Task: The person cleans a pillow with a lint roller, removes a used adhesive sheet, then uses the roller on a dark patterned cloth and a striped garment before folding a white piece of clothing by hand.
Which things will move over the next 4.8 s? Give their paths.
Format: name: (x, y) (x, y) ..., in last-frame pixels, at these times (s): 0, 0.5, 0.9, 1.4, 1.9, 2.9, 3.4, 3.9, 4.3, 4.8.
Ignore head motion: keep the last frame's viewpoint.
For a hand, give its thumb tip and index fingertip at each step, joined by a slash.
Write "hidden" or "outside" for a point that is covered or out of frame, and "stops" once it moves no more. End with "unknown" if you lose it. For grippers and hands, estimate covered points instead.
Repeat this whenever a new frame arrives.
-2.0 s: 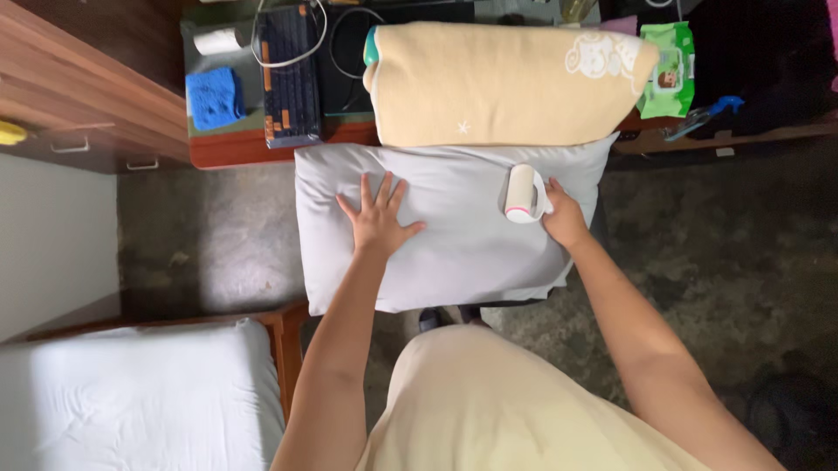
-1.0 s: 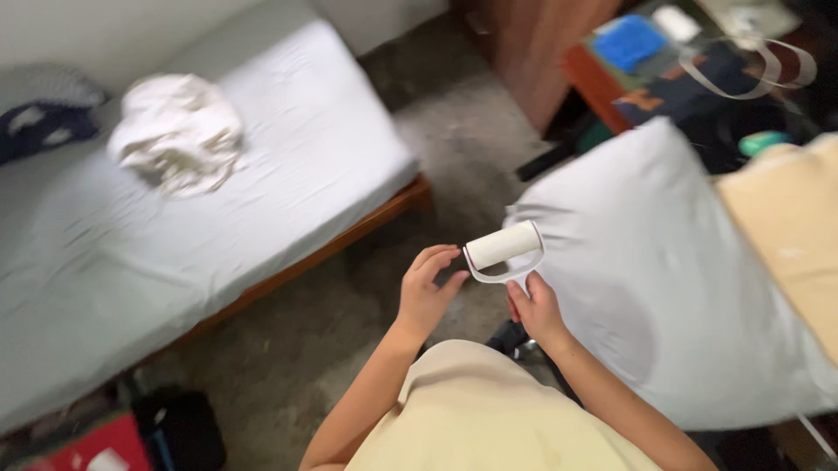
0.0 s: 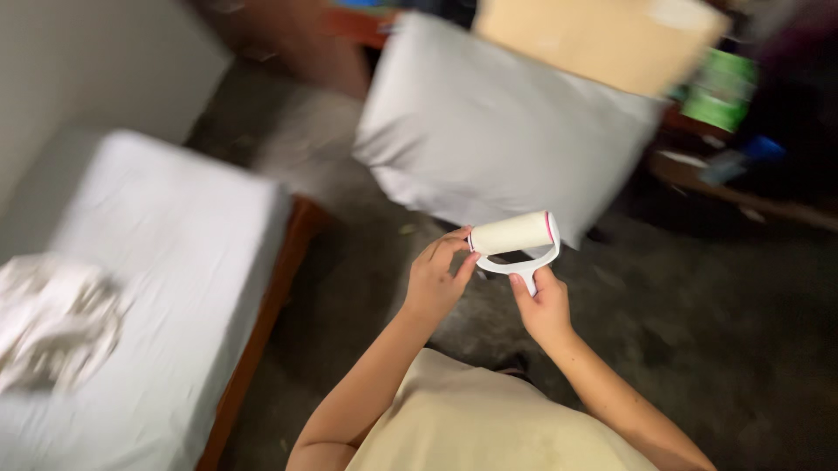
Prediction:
white lint roller: (515, 243) outside outside outside outside outside outside outside outside outside
left hand: (476, 254)/(466, 246) (825, 346)/(833, 344) outside outside outside outside outside outside outside outside
right hand: (512, 276)/(518, 265) (801, 388)/(807, 383) outside outside outside outside outside outside outside outside

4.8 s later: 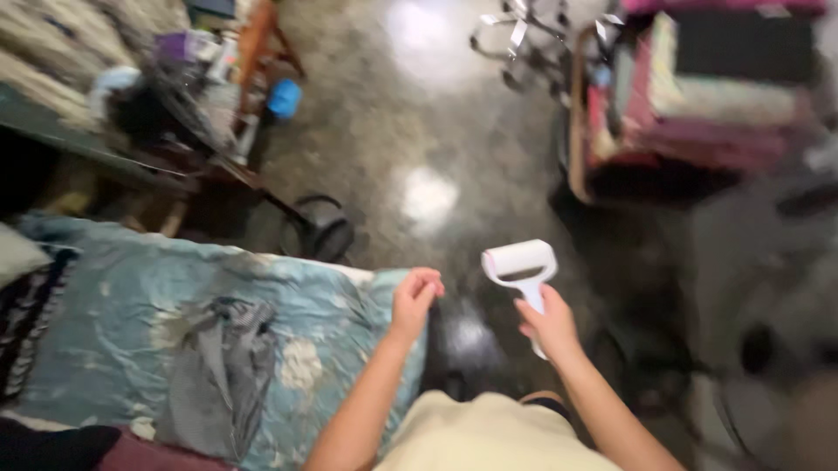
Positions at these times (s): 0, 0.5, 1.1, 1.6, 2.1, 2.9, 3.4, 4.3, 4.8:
white lint roller: (521, 268) (530, 92) outside outside outside outside outside outside outside
left hand: (433, 284)/(436, 274) (420, 117)/(422, 113) outside outside outside outside outside outside outside
right hand: (519, 303)/(526, 289) (531, 119)/(532, 111) outside outside outside outside outside outside outside

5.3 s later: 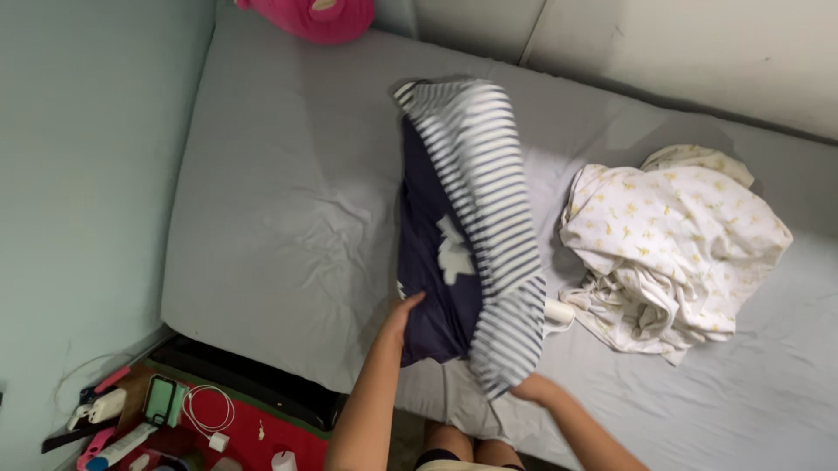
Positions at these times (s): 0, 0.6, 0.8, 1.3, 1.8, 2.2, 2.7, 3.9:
navy tree-print pillow with striped back: (469, 235) (409, 270) (422, 283) (440, 330) (446, 372) (435, 428) outside outside
left hand: (415, 288)/(425, 291) (356, 272)/(354, 283) (366, 302)/(370, 305) (377, 267)/(379, 276) (389, 304)/(398, 300) (280, 343)/(288, 332) (370, 426)/(352, 409) outside/(325, 451)
right hand: (489, 369)/(483, 349) (454, 257)/(467, 254) (504, 263)/(493, 253) (483, 271)/(491, 276) (534, 324)/(528, 319) (563, 391)/(550, 394) (521, 454)/(530, 421) (546, 432)/(534, 414)

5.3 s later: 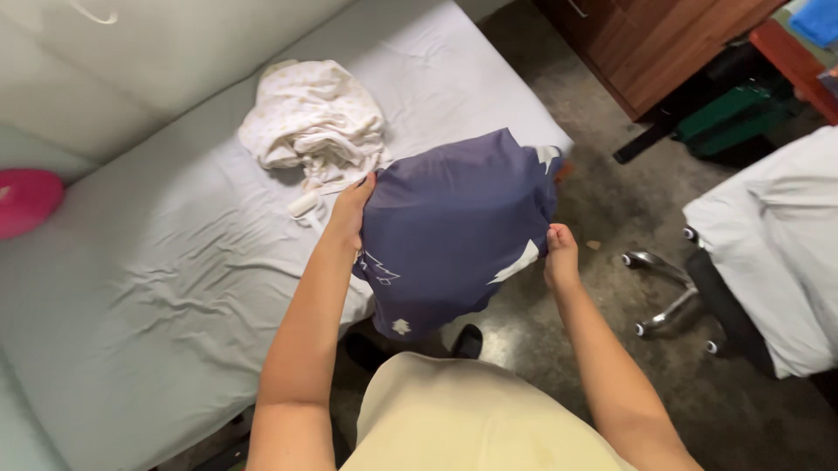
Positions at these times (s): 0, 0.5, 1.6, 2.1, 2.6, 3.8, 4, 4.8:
navy tree-print pillow with striped back: (456, 229) (509, 234) (518, 320) (656, 416) (571, 332) (557, 294) (555, 335) (610, 396)
left hand: (375, 176)/(392, 182) (452, 194)/(469, 196) (520, 257)/(514, 254) (447, 242)/(437, 240) (521, 293)/(512, 287) (537, 347)/(545, 339) (506, 313)/(511, 290) (461, 240)/(474, 226)
right hand: (549, 223)/(541, 222) (530, 272)/(539, 231) (537, 340)/(546, 332) (577, 373)/(577, 378) (615, 356)/(594, 347) (554, 329)/(559, 328) (576, 359)/(583, 358) (630, 412)/(638, 409)

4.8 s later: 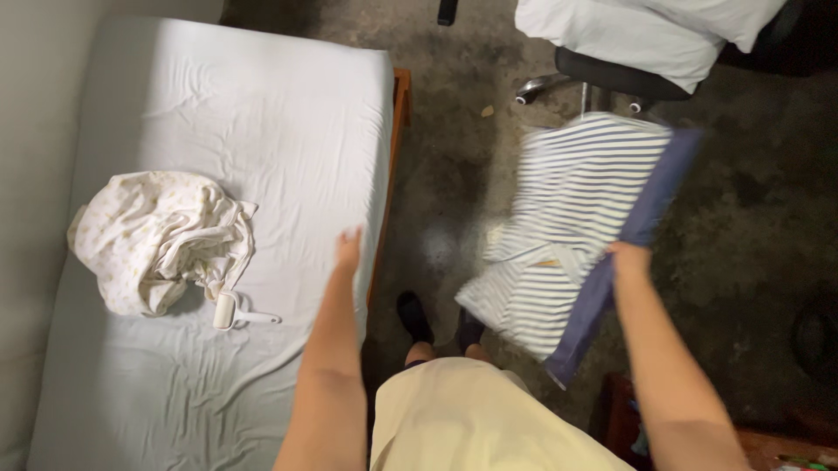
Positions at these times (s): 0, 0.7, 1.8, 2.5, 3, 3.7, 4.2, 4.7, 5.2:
white lint roller: (232, 311) (232, 311) (232, 311) (232, 311) (230, 300) (339, 399) (311, 394) (265, 397) (335, 260)
navy tree-print pillow with striped back: (583, 235) (444, 231) (402, 238) (308, 349) (328, 338) (317, 339) (321, 336) (308, 356) (314, 360)
left hand: (366, 226)/(366, 204) (361, 264)/(371, 258) (367, 317)/(344, 305) (331, 415)/(295, 433) (324, 420)/(335, 406) (317, 428)/(325, 422) (321, 424)/(325, 422) (314, 418)/(297, 427) (320, 428)/(303, 429)
right hand: (605, 235)/(610, 226) (484, 249)/(477, 228) (429, 260)/(397, 262) (338, 340)/(330, 331) (256, 312)/(255, 301) (351, 372)/(355, 356) (322, 362)/(326, 343) (272, 370)/(288, 352) (331, 258)/(341, 235)

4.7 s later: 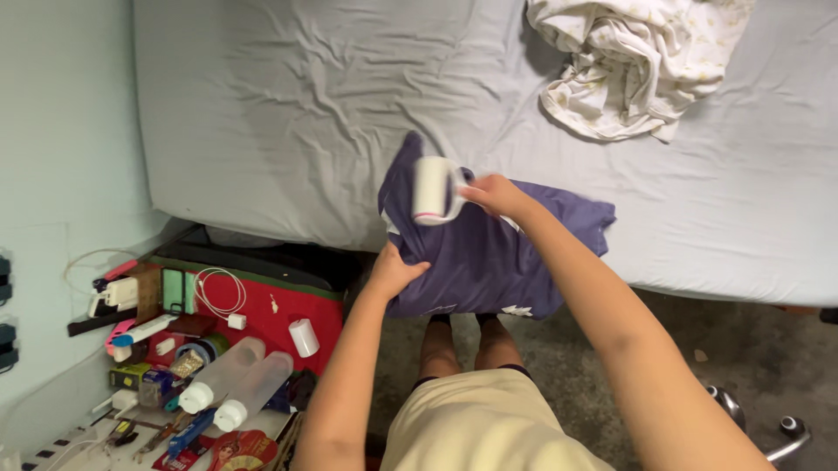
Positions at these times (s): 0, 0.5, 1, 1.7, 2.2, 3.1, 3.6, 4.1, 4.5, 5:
white lint roller: (437, 191) (589, 250) (576, 248) (581, 316) (514, 337) (590, 231) (631, 145) (756, 393) (789, 370) outside
navy tree-print pillow with striped back: (491, 246) (477, 242) (466, 245) (494, 254) (507, 305) (509, 318) (529, 313) (592, 320) (627, 305) outside
left hand: (421, 259)/(401, 231) (401, 255)/(395, 230) (391, 254)/(384, 231) (436, 255)/(432, 237) (454, 284)/(476, 270) (476, 304)/(514, 295) (501, 307)/(530, 297) (593, 315)/(615, 308) (612, 303)/(617, 287) (727, 409)/(770, 382)
right hand: (469, 197)/(488, 211) (592, 247)/(614, 250) (577, 254)/(596, 262) (592, 333)/(598, 335) (560, 352)/(542, 379) (594, 252)/(569, 278) (602, 203)/(597, 214) (628, 409)/(672, 385) (668, 389)/(700, 377) outside

